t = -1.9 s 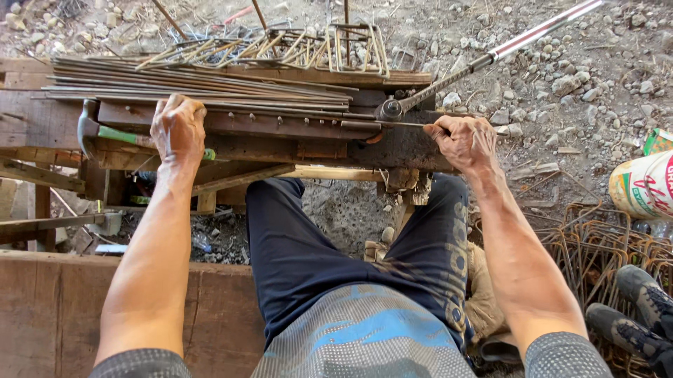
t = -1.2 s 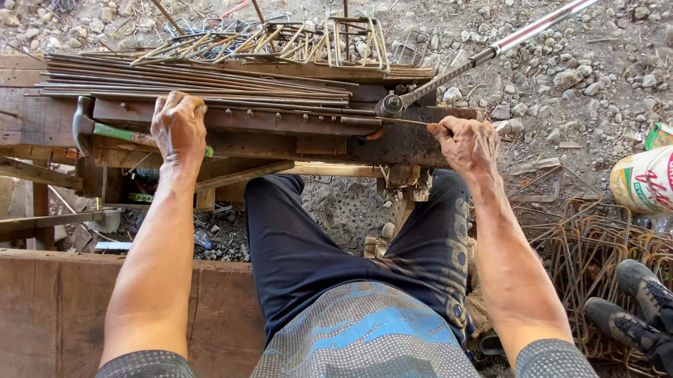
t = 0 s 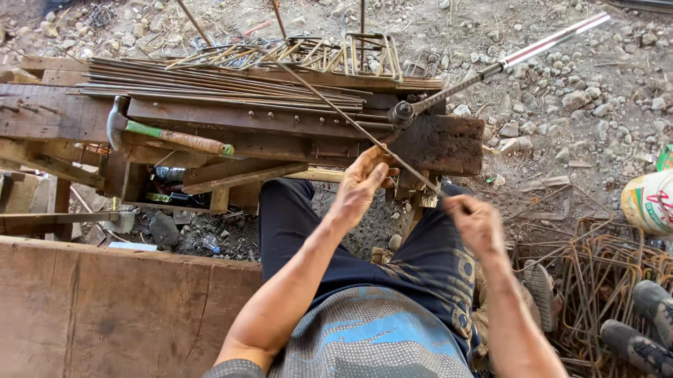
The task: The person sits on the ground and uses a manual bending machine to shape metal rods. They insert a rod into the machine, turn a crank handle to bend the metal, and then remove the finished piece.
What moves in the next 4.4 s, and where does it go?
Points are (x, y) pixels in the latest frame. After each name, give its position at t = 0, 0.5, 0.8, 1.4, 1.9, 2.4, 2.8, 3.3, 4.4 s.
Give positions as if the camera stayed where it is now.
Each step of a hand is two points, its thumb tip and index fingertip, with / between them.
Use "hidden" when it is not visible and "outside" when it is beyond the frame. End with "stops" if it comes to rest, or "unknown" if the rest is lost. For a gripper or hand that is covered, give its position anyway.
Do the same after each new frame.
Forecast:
thin steel rod: (360, 129) (425, 146) (422, 157) (457, 152) (516, 63) (517, 135) (516, 143) (512, 153) (506, 141)
left hand: (386, 166)/(385, 147) (425, 163)/(426, 159) (422, 156)/(424, 155) (452, 216)/(454, 197) (329, 145)/(329, 130) (323, 142)/(331, 131) (343, 146)/(363, 126) stops
right hand: (442, 201)/(441, 204) (422, 189)/(409, 192) (420, 184)/(407, 186) (469, 87)/(457, 85) (534, 61)/(518, 57) (483, 130)/(473, 135) (479, 140)/(473, 142) (476, 146)/(473, 151) (467, 138)/(463, 138)

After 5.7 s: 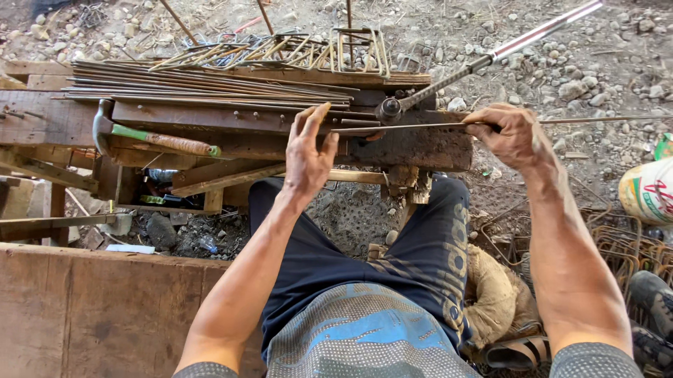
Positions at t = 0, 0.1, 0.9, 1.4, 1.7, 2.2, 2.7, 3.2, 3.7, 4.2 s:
thin steel rod: (503, 123) (508, 126) (375, 133) (422, 122) (419, 120) (416, 124) (411, 126) (409, 124) (410, 125) (398, 124)
left hand: (335, 135)/(330, 105) (338, 141)/(338, 124) (216, 139)/(218, 135) (269, 115)/(266, 107) (267, 115)/(268, 115) (278, 136)/(277, 116) (271, 140)/(276, 117) (267, 145)/(270, 115) (264, 144)/(266, 115) (263, 146)/(263, 114)
right hand: (469, 131)/(464, 123) (462, 131)/(460, 126) (487, 133)/(491, 128) (485, 126)/(483, 125) (473, 119)/(481, 133) (469, 123)/(480, 141) (468, 130)/(480, 154) (460, 123)/(471, 141) (459, 128)/(468, 142) (440, 123)/(450, 139)

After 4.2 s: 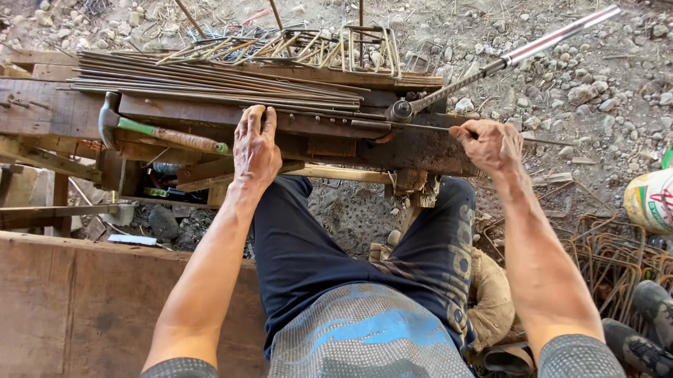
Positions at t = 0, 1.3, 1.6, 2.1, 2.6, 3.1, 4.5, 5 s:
thin steel rod: (408, 125) (394, 121) (380, 121) (301, 113) (260, 108) (247, 106) (247, 108) (249, 103)
left hand: (270, 143)/(271, 111) (280, 142)/(288, 107) (269, 137)/(277, 109) (261, 121)/(258, 101) (259, 114)/(258, 101) (258, 111)/(259, 106) (258, 102)/(258, 105) (260, 101)/(259, 101)
right hand: (451, 126)/(461, 142) (445, 124)/(457, 125) (483, 135)/(492, 117) (452, 126)/(457, 124) (418, 125)/(422, 127) (403, 124)/(404, 124) (484, 83)/(486, 58) (510, 73)/(515, 73)

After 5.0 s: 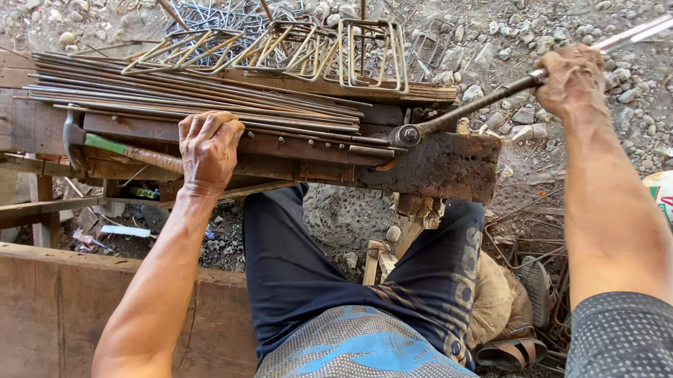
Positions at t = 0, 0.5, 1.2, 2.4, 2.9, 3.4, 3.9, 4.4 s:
thin steel rod: (231, 127) (228, 130) (223, 126) (220, 127) (223, 129) (226, 134) (429, 110) (545, 227)
long metal bending lever handle: (538, 78) (544, 90) (549, 216) (527, 254) (544, 122) (546, 106) stops
left hand: (245, 125)/(243, 124) (241, 124)/(243, 121) (243, 127)/(243, 121) (244, 129)/(242, 124) (233, 127)/(241, 123) (243, 122)/(242, 128) (406, 136)/(412, 124) (395, 226)/(400, 209)
right hand: (533, 81)/(539, 80) (527, 101)/(550, 99) (524, 210)/(554, 229) (508, 246)/(533, 270) (517, 147)/(543, 109) (415, 131)/(418, 147) (446, 210)/(429, 179) (545, 234)/(540, 229)

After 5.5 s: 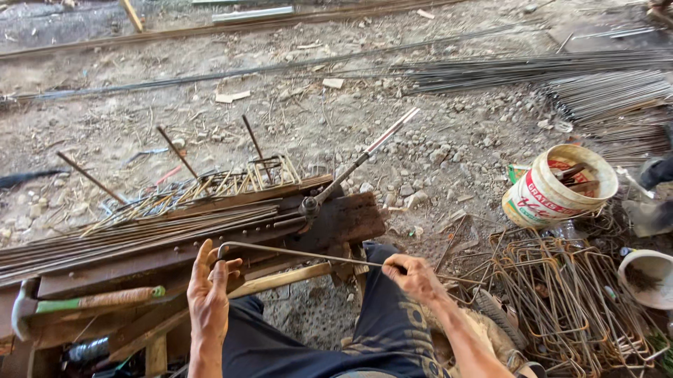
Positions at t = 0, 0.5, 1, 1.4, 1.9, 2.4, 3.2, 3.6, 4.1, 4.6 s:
thin steel rod: (352, 261) (356, 276) (346, 263) (369, 223) (346, 205) (345, 205) (334, 206) (333, 208) (332, 208) (337, 216)
long metal bending lever handle: (364, 156) (364, 156) (364, 156) (364, 156) (364, 156) (364, 156) (355, 158) (367, 160) (368, 161) (378, 164)
right hand: (383, 269)/(381, 270) (374, 282)/(374, 281) (366, 261)/(368, 261) (357, 224)/(359, 222) (329, 209)/(331, 212) (330, 210)/(332, 208) (367, 169)/(345, 158) (371, 168)/(376, 166) (374, 169)/(375, 167) (379, 173)/(384, 170)

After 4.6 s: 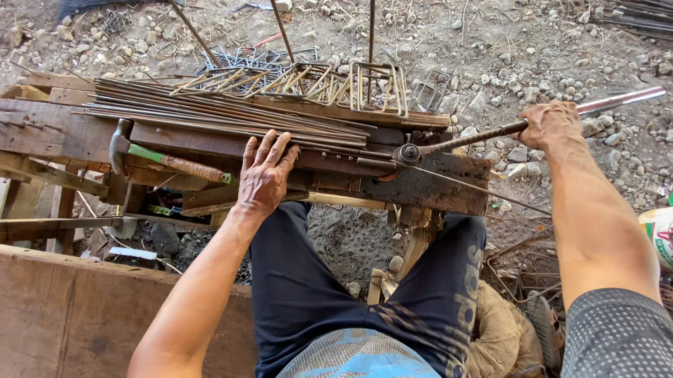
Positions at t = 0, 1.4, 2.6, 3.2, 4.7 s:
thin steel rod: (442, 177) (408, 205) (385, 224) (390, 232) (389, 237)
long metal bending lever handle: (526, 125) (536, 188) (518, 258) (531, 226) (527, 240)
left hand: (281, 165)/(298, 146) (337, 206)/(328, 194) (343, 337)/(347, 341) (380, 361)/(382, 368) (367, 375)/(367, 373)
right hand: (517, 135)/(525, 132) (514, 190)/(543, 201) (500, 254)/(526, 275) (509, 226)/(532, 237) (512, 237)/(527, 255)

